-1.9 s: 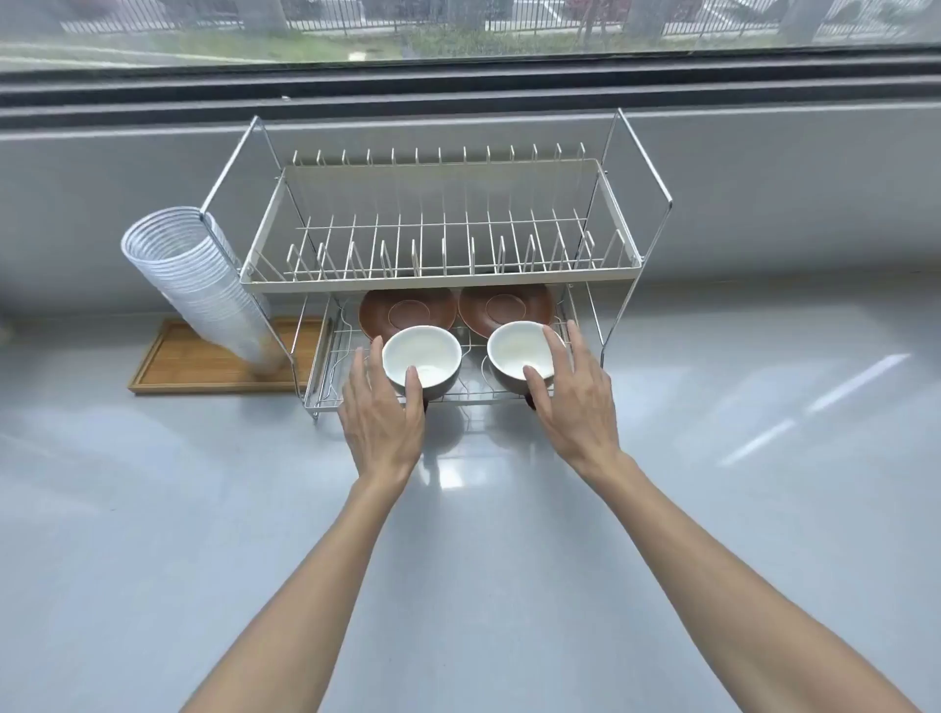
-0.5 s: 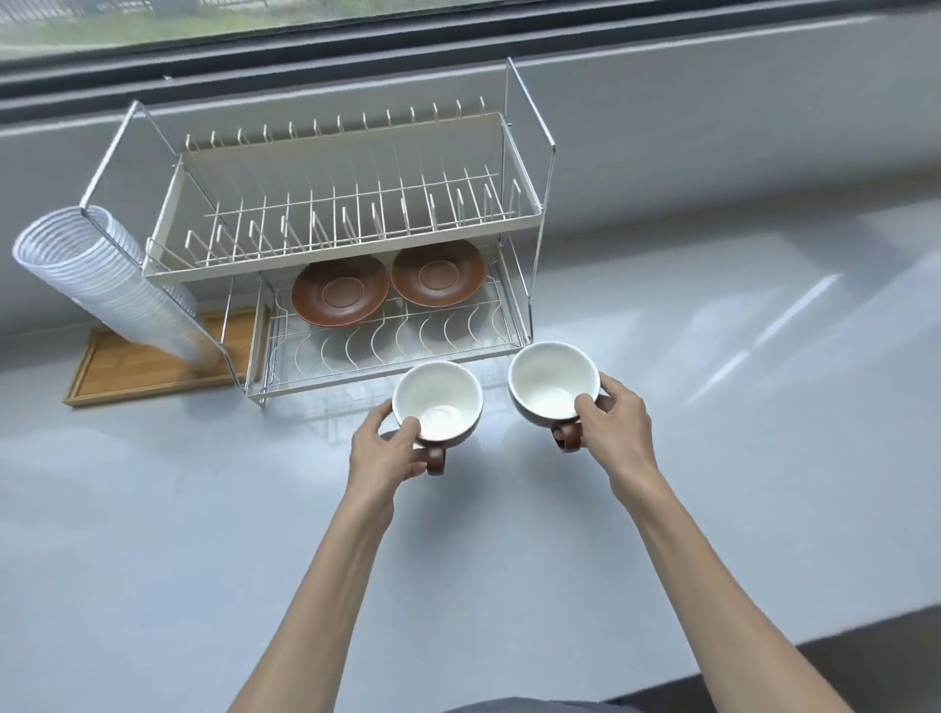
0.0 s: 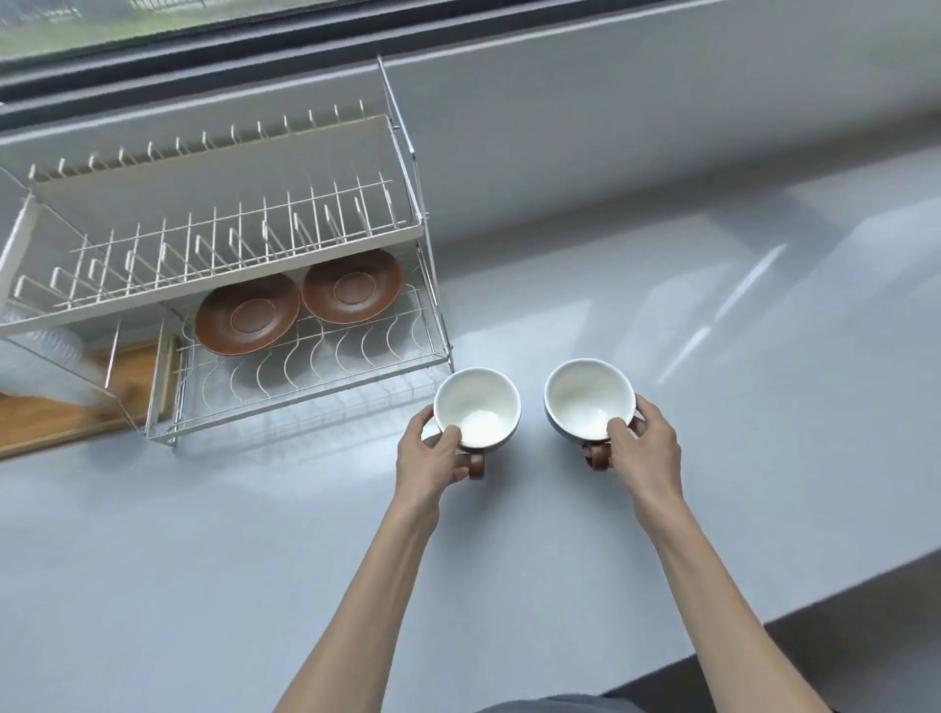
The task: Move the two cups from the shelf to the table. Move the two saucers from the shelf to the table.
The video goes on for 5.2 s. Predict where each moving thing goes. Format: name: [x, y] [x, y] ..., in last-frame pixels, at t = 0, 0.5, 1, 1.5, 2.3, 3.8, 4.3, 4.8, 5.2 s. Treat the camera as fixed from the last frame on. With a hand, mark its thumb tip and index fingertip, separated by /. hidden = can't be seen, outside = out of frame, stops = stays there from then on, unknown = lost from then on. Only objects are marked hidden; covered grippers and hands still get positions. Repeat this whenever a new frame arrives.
brown cup with white inside: [476, 410] [503, 399] [498, 402] stops
brown saucer: [353, 285] [353, 285] [353, 285] [353, 285] [353, 285] [346, 286] [344, 318] [335, 408] [388, 512]
left hand: [453, 437]/[441, 406] [481, 426]/[468, 394] [475, 429]/[464, 398] [457, 422]/[451, 402] [279, 403]/[282, 372] [321, 321]/[318, 324] [317, 354]/[314, 347] [287, 451]/[293, 431] [327, 539]/[337, 514]
right hand: [617, 430]/[610, 397] [626, 436]/[622, 401] [625, 438]/[624, 404] [610, 417]/[624, 399] [339, 375]/[357, 350] [383, 303]/[390, 304] [365, 288]/[393, 286] [369, 369]/[393, 354] [430, 477]/[453, 455]

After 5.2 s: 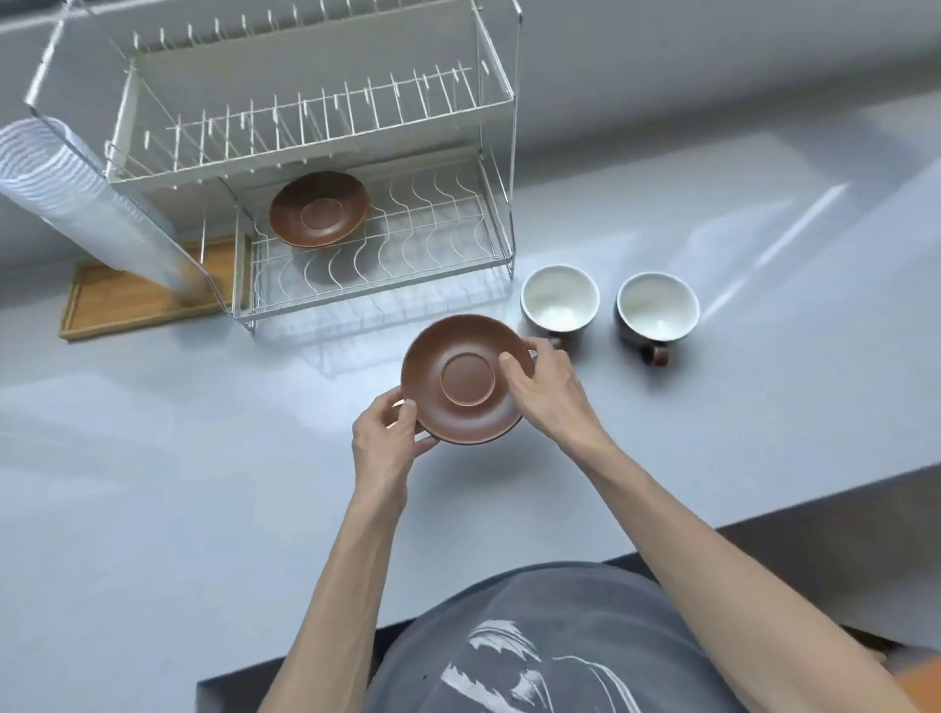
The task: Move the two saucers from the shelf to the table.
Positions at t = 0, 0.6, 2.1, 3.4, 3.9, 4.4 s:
brown saucer: [468, 379] [616, 442] [649, 449] stops
left hand: [409, 404]/[415, 386] [549, 439]/[555, 430] [506, 399]/[499, 385] [298, 233]/[282, 226] unknown
right hand: [505, 353]/[521, 342] [661, 431]/[673, 428] [556, 400]/[570, 377] [330, 223]/[336, 202] unknown

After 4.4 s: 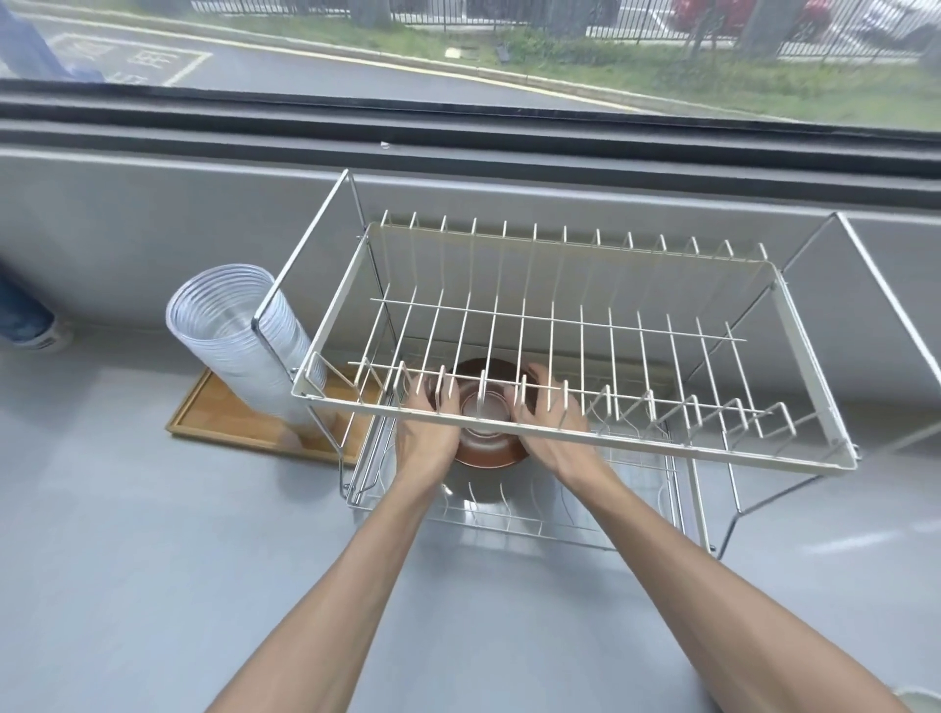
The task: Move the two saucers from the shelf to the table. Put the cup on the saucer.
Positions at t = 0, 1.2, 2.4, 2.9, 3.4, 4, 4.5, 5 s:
brown cup with white inside: [917, 701] [917, 701] [917, 701] [917, 701] [917, 701] outside outside outside
brown saucer: [487, 413] outside outside stops
left hand: [451, 379]/[426, 374] [538, 712]/[516, 654] outside outside outside outside/[885, 711] outside outside
right hand: [516, 423]/[540, 383] outside/[663, 697] outside outside outside outside outside outside

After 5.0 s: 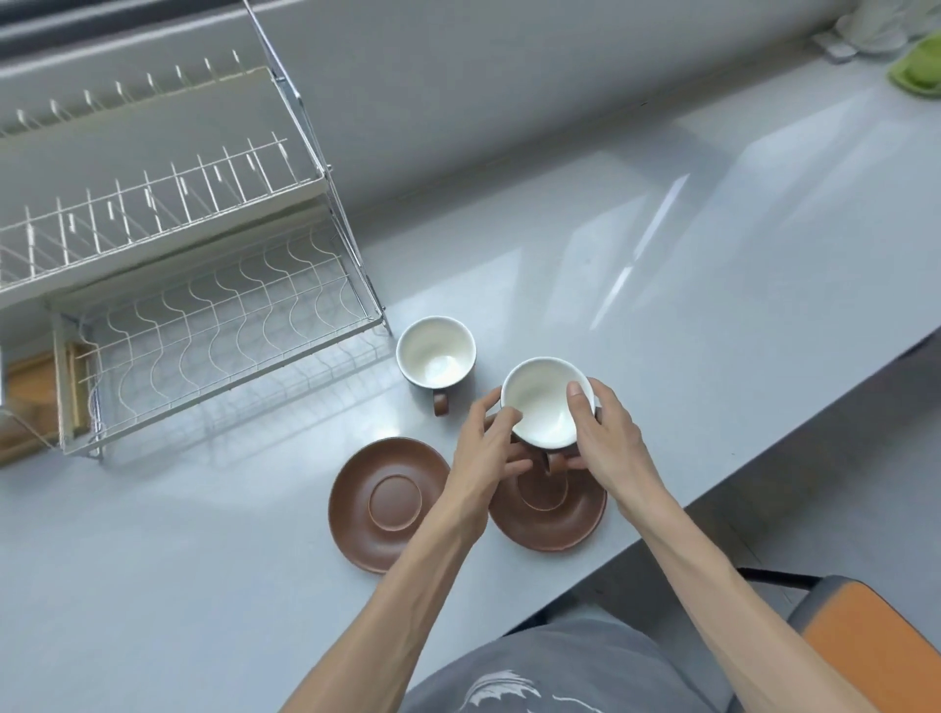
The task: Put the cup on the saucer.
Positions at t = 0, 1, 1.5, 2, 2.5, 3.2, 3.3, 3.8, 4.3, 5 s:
brown cup with white inside: [435, 354] [435, 354] [435, 354] [435, 354] [435, 354] [435, 364] [431, 371] [398, 444] [385, 498] [382, 500]
brown cup with white inside: [547, 404] [550, 485] stops
left hand: [520, 412]/[511, 386] [515, 486]/[515, 466] [505, 467]/[504, 454] [407, 404]/[395, 362] [416, 357]/[389, 330] [400, 356]/[400, 347] [394, 362]/[394, 355] [332, 431]/[362, 440] [317, 486]/[352, 499] [322, 501]/[344, 491]
right hand: [573, 384]/[568, 382] [579, 473]/[574, 457] [576, 452]/[583, 441] [462, 376]/[474, 338] [441, 354]/[461, 312] [448, 344]/[466, 334] [445, 348]/[462, 338] [409, 420]/[427, 400] [393, 472]/[411, 448] [397, 477]/[405, 452]

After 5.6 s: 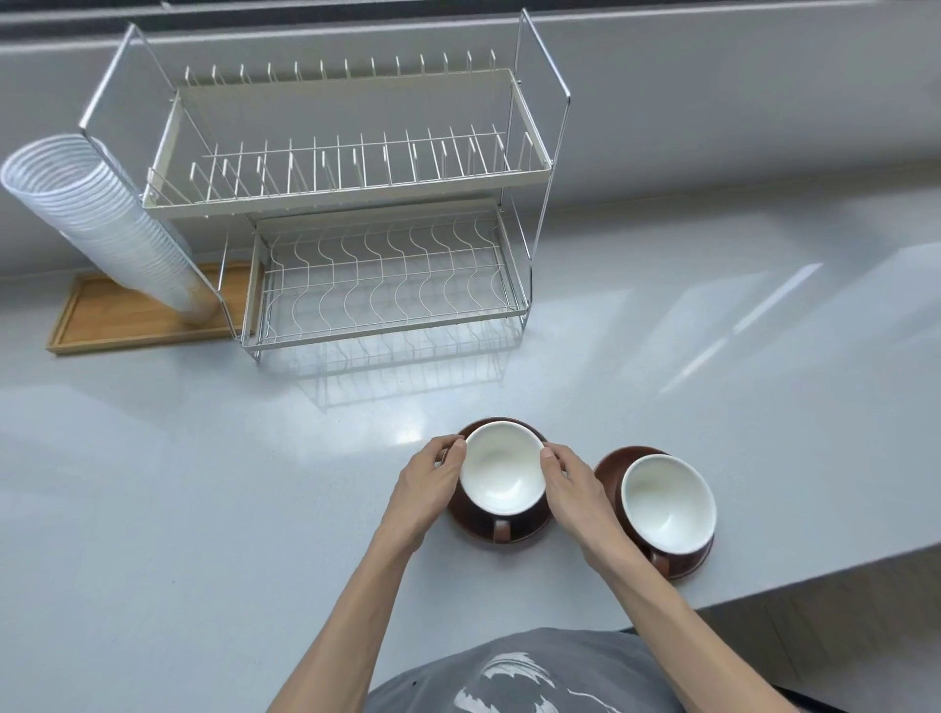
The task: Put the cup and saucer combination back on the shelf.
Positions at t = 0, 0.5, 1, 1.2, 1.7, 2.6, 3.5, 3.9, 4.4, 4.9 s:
brown cup with white inside: [503, 469] [490, 448] [466, 355] [454, 317] [440, 256] [443, 239] stops
brown saucer: [501, 485] [490, 466] [469, 383] [458, 346] [443, 284] [447, 265] stops
left hand: [463, 439]/[468, 436] [448, 424]/[460, 422] [417, 343]/[426, 340] [406, 305]/[414, 302] [399, 241]/[407, 247] [414, 233]/[418, 241] [455, 293]/[454, 294] [517, 382]/[515, 363] [610, 455]/[603, 433] [634, 460]/[609, 445]
right hand: [546, 447]/[529, 456] [532, 419]/[522, 440] [507, 322]/[494, 345] [496, 289]/[489, 315] [480, 232]/[477, 248] [480, 221]/[472, 239] [487, 287]/[490, 304] [560, 361]/[561, 346] [681, 448]/[681, 435] [714, 487]/[694, 481]

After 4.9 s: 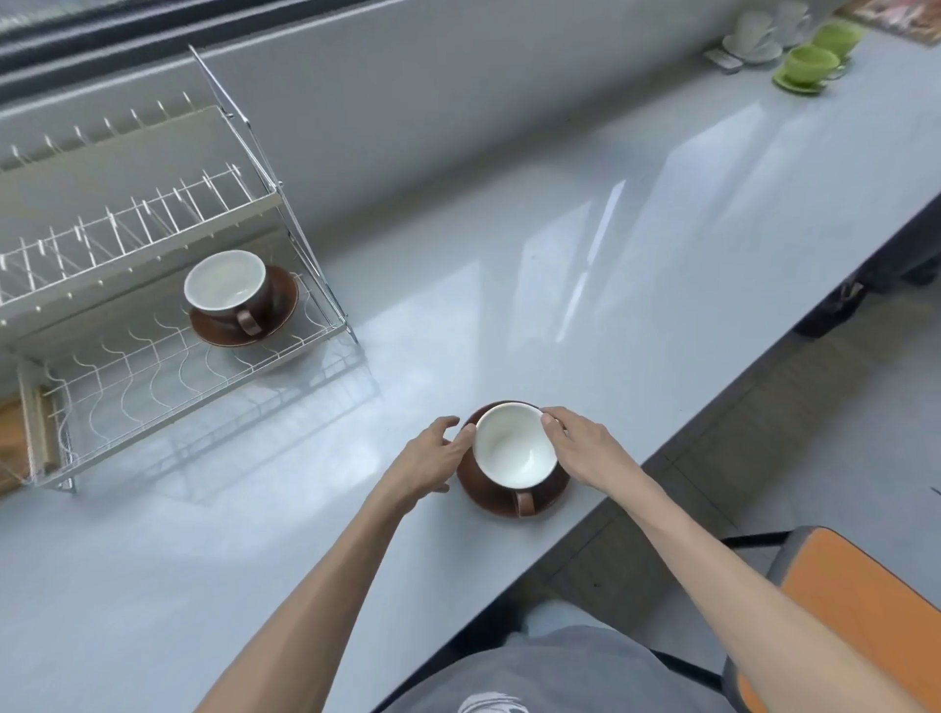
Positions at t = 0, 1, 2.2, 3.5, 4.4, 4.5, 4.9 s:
brown cup with white inside: [515, 447] [417, 454] [136, 385] [96, 361] stops
brown saucer: [513, 465] [424, 470] [170, 411] [125, 383] [108, 390] stops
left hand: [473, 421]/[459, 417] [366, 449]/[367, 444] [54, 386]/[83, 388] [59, 384]/[68, 388] [176, 311]/[147, 287] [184, 298]/[155, 287] [202, 297]/[182, 300]
right hand: [548, 414]/[539, 414] [431, 414]/[433, 438] [138, 333]/[155, 364] [134, 341]/[148, 367] [214, 300]/[224, 262] [216, 287]/[235, 257] [246, 267]/[267, 269]

